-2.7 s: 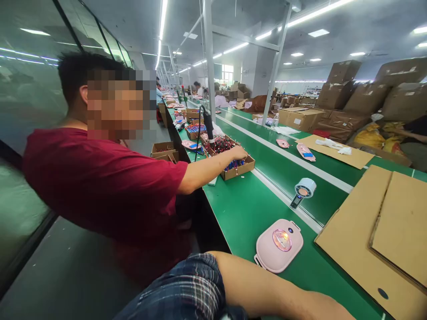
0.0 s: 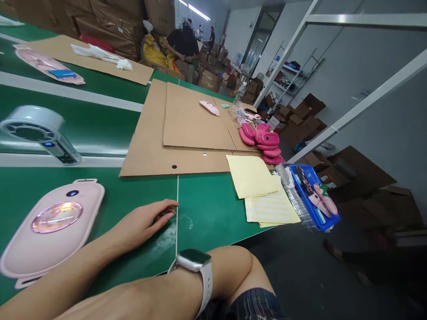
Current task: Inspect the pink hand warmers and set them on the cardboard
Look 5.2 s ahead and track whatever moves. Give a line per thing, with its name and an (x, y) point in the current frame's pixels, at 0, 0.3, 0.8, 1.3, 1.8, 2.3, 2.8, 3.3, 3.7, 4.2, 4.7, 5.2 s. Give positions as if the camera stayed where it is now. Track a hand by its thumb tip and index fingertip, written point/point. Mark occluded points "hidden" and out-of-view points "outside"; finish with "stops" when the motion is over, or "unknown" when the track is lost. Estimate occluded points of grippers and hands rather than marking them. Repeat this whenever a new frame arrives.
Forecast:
pink hand warmer with cat emblem: hidden hidden hidden (178, 201) (166, 214) (167, 213) (168, 215) (170, 216) (171, 216) (172, 216) (179, 210) (187, 211)
left hand: (174, 213)/(176, 208) (174, 218)/(179, 210) (175, 222)/(180, 214) (139, 260)/(165, 186) (127, 227)/(167, 191) (110, 208)/(174, 190) (109, 210)/(176, 193) (120, 213)/(175, 193) (129, 216)/(175, 194) (129, 216)/(175, 194) (144, 225)/(177, 195) (161, 224)/(180, 197)

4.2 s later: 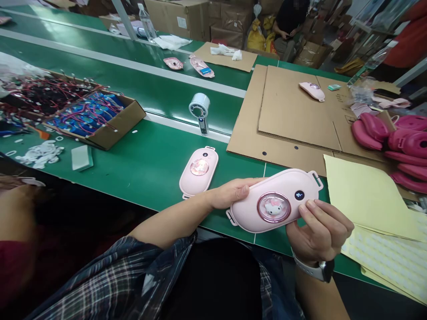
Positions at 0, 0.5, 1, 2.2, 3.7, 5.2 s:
pink hand warmer with cat emblem: (274, 202) (284, 201) (289, 205) (263, 190) (262, 179) (272, 174)
left hand: (252, 188)/(278, 181) (257, 200)/(278, 183) (263, 204)/(281, 186) (240, 162)/(286, 209) (256, 201)/(258, 160) (262, 215)/(262, 155)
right hand: (298, 207)/(297, 208) (312, 210)/(328, 201) (332, 195)/(322, 192) (304, 200)/(302, 190) (273, 203)/(267, 192) (274, 197)/(276, 177)

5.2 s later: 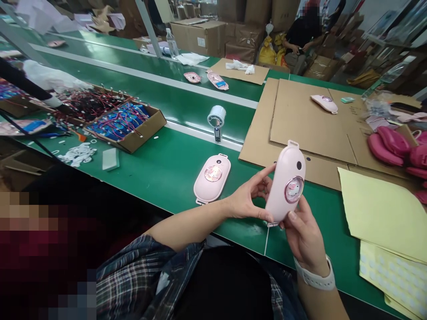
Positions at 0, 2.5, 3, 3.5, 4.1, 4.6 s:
pink hand warmer with cat emblem: (287, 184) (319, 114) stops
pink hand warmer with glowing emblem: (212, 179) (302, 162) (294, 158) (296, 160) (296, 160) (270, 180)
left hand: (277, 224)/(276, 165) (272, 196)/(274, 179) (271, 190)/(269, 190) (273, 191)/(271, 184) (273, 190)/(274, 168) (277, 176)/(287, 145)

